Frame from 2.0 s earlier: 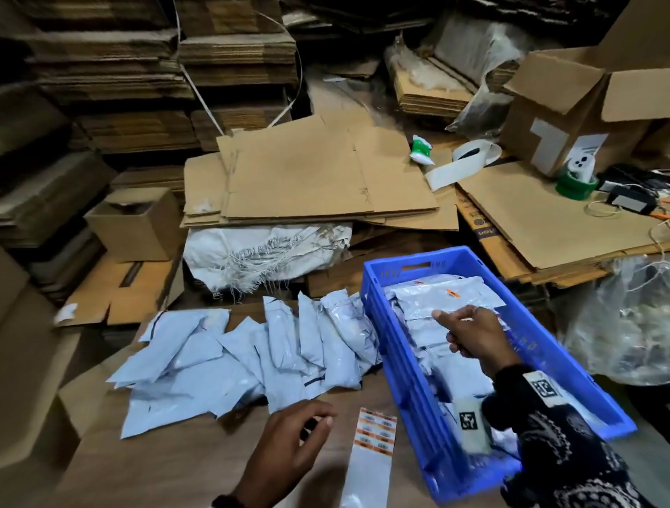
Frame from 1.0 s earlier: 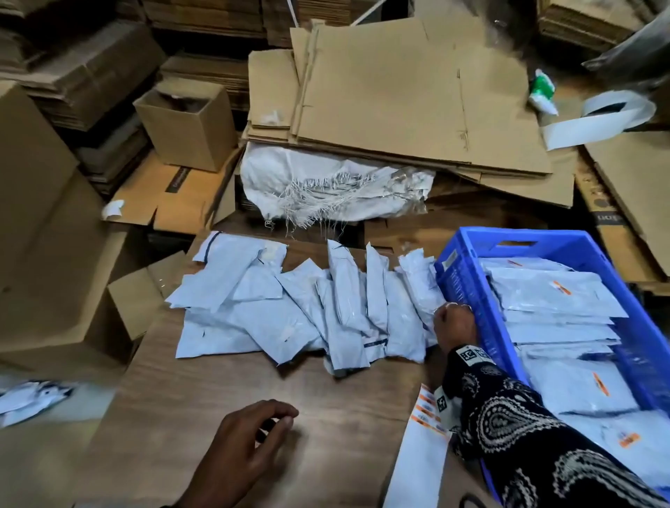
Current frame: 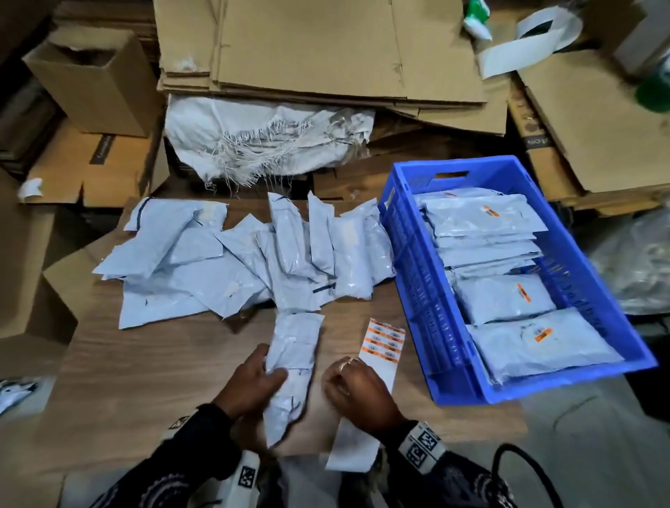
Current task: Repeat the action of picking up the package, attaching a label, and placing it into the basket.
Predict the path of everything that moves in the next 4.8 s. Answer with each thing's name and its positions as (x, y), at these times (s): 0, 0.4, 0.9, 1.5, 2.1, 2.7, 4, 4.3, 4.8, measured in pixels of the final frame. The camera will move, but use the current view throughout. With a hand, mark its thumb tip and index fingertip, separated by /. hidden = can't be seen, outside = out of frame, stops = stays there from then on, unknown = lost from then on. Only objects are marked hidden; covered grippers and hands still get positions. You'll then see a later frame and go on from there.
small crumpled white mailer package: (291, 367) (297, 358) (283, 369) (283, 369) (283, 369) (283, 369) (283, 369) (283, 369) (298, 352)
white backing strip with orange labels: (372, 382) (368, 391) (362, 392) (363, 392) (362, 394) (363, 393) (365, 391) (364, 388) (342, 410)
left hand: (286, 369)/(281, 357) (286, 375)/(271, 347) (340, 431)/(352, 402) (338, 425)/(346, 399) (344, 412)/(348, 390) (337, 421)/(350, 385) (345, 391)/(360, 365) (344, 391)/(359, 365) (290, 388)/(295, 370)
right hand: (326, 383)/(324, 385) (383, 361)/(388, 338) (379, 362)/(385, 347) (384, 355)/(382, 351) (379, 359)/(384, 360) (378, 366)/(382, 348) (383, 356)/(385, 360) (397, 341)/(396, 350) (352, 348)/(346, 343)

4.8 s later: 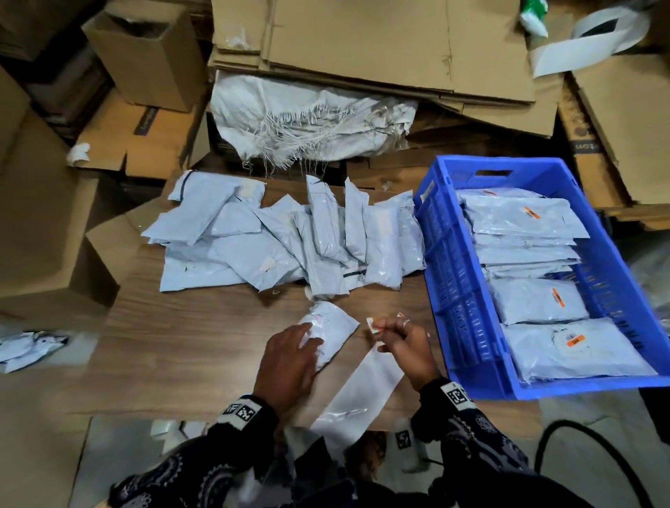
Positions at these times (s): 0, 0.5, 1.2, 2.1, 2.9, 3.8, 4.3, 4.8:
small crumpled white mailer package: (325, 332) (315, 344) (317, 345) (316, 345) (423, 247) (534, 291) (559, 285) (559, 285)
white backing strip with orange labels: (363, 392) (377, 379) stops
orange barcode sticker: (373, 326) (311, 354) (300, 362) (304, 365) (421, 266) (552, 286) stops
left hand: (318, 363)/(323, 348) (290, 363)/(292, 340) (285, 362)/(290, 344) (281, 364)/(289, 346) (375, 275)/(389, 249) (427, 325)/(447, 321) (380, 308)/(394, 307) (261, 318)/(271, 314)
right hand: (380, 333)/(374, 327) (308, 356)/(314, 355) (299, 363)/(307, 364) (309, 367)/(320, 362) (433, 272)/(420, 266) (555, 296)/(542, 309) (542, 250)/(552, 258) (377, 273)/(391, 278)

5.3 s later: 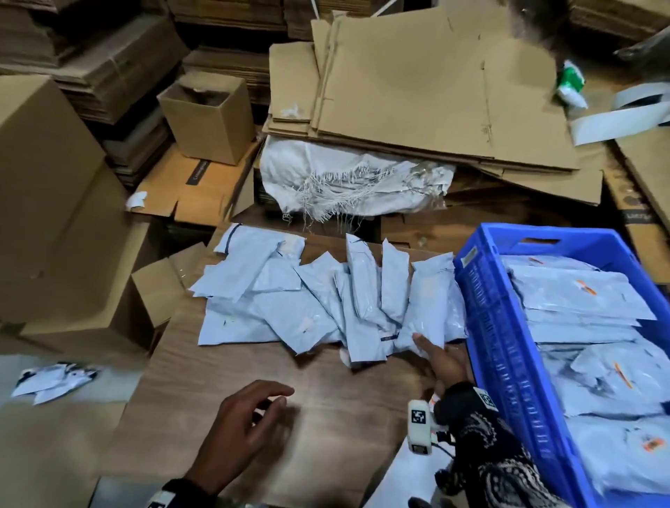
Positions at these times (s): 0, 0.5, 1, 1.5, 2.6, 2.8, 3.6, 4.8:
plump white mailer package: (426, 309) (373, 380) (338, 419) (329, 415) (322, 415) stops
white backing strip with orange labels: (406, 477) (406, 477) (406, 477) (412, 480) (416, 473) (415, 472) (416, 468) (428, 450)
left hand: (283, 400)/(293, 396) (335, 347)/(323, 326) (310, 404)/(295, 401) (352, 442)/(354, 421) outside outside (397, 494)/(395, 469) (296, 420)/(298, 409)
right hand: (412, 337)/(418, 344) (413, 417)/(409, 388) (390, 443)/(396, 415) (432, 445)/(430, 419) (425, 427)/(428, 430) (425, 422)/(429, 427) (430, 417)/(429, 416) (359, 413)/(363, 406)

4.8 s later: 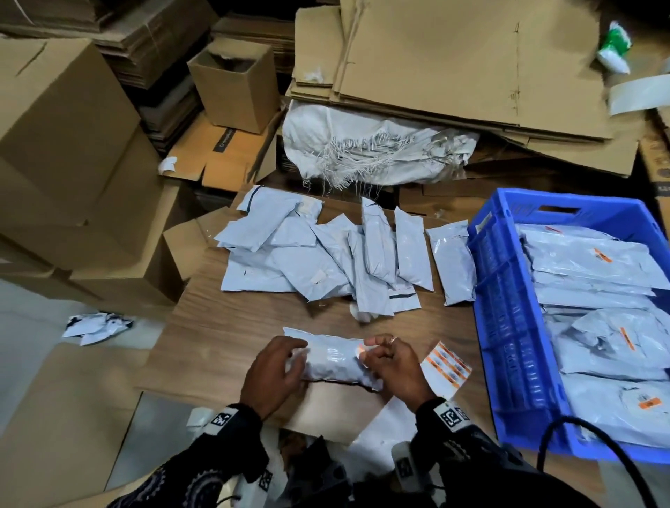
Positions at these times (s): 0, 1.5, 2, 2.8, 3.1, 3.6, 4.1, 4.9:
plump white mailer package: (331, 358) (337, 348) (344, 351) (380, 311) (509, 280) (651, 369) (630, 402) (640, 401)
white backing strip with orange labels: (403, 408) (403, 408) (403, 408) (403, 408) (403, 408) (403, 408) (444, 411) (436, 404)
orange barcode sticker: (361, 352) (320, 344) (335, 338) (374, 325) (499, 296) outside (649, 396) (649, 392)
left hand: (304, 354)/(307, 346) (298, 344)/(299, 322) (299, 344)/(303, 324) (354, 347)/(352, 314) (473, 327)/(466, 287) (637, 379)/(645, 346) (482, 404)/(484, 406) (426, 419)/(427, 398)
right hand: (362, 354)/(366, 349) (322, 345)/(328, 333) (315, 349)/(331, 335) (410, 317)/(419, 288) (538, 296)/(597, 267) (665, 387)/(667, 335) (664, 424)/(646, 380) (636, 402)/(642, 368)

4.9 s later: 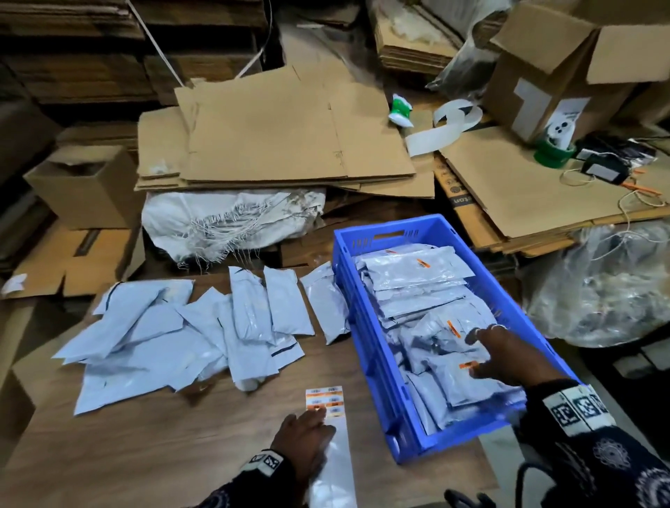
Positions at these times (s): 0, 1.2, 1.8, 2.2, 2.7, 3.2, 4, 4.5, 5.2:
glossy white mailer package: (327, 302) (312, 301) (241, 342) (206, 403) (188, 454) (173, 455) stops
white backing strip with orange labels: (332, 448) (280, 451) (280, 451) (280, 451) (280, 451) (294, 464) (296, 465) (298, 460) (336, 422)
orange barcode sticker: hidden hidden hidden hidden hidden hidden hidden (317, 385) (350, 378)
left hand: (319, 470)/(321, 446) (208, 469)/(217, 441) (163, 331)/(191, 344) (149, 419)/(155, 406) (142, 478)/(131, 490) (242, 495)/(252, 475) (271, 497)/(282, 466) (274, 495)/(285, 462) (322, 413)/(328, 376)
right hand: (468, 376)/(466, 345) (327, 318)/(327, 317) (286, 359)/(291, 338) (254, 393)/(259, 381) (266, 425)/(258, 423) (298, 426)/(302, 395) (299, 410)/(302, 404) (318, 379)/(317, 387) (351, 389)/(350, 382)

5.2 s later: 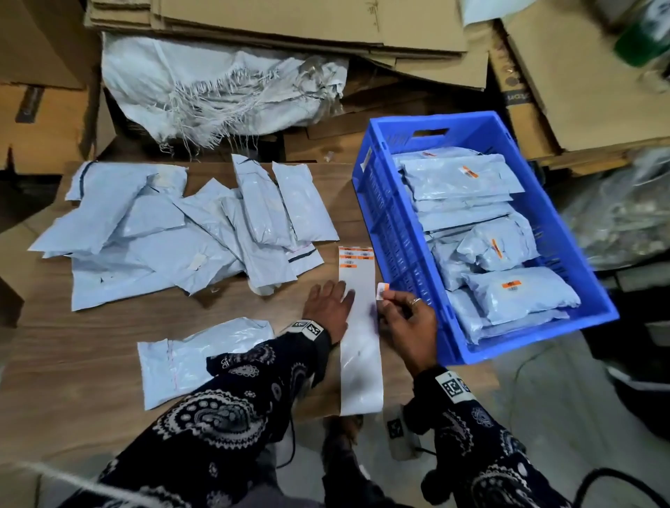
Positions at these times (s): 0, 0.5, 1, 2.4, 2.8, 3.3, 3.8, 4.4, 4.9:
glossy white mailer package: (199, 356) (212, 355) (195, 361) (195, 359) (222, 332) (401, 218) (503, 240) (475, 257) (488, 254)
orange barcode sticker: (382, 291) (304, 309) (210, 353) hidden (221, 331) (395, 210) (511, 234) hidden hidden
left hand: (344, 320)/(349, 286) (220, 358)/(217, 338) (182, 394)/(182, 367) (182, 405)/(188, 378) (180, 352)/(193, 348) (334, 279)/(336, 248) (369, 296)/(374, 256) (358, 310)/(356, 284) (284, 264)/(280, 257)
right hand: (383, 302)/(382, 295) (302, 308)/(307, 307) (222, 347)/(211, 353) (209, 355)/(226, 336) (249, 307)/(261, 298) (430, 219)/(469, 193) (530, 244)/(562, 231) (463, 248)/(480, 245) (478, 220)/(491, 208)

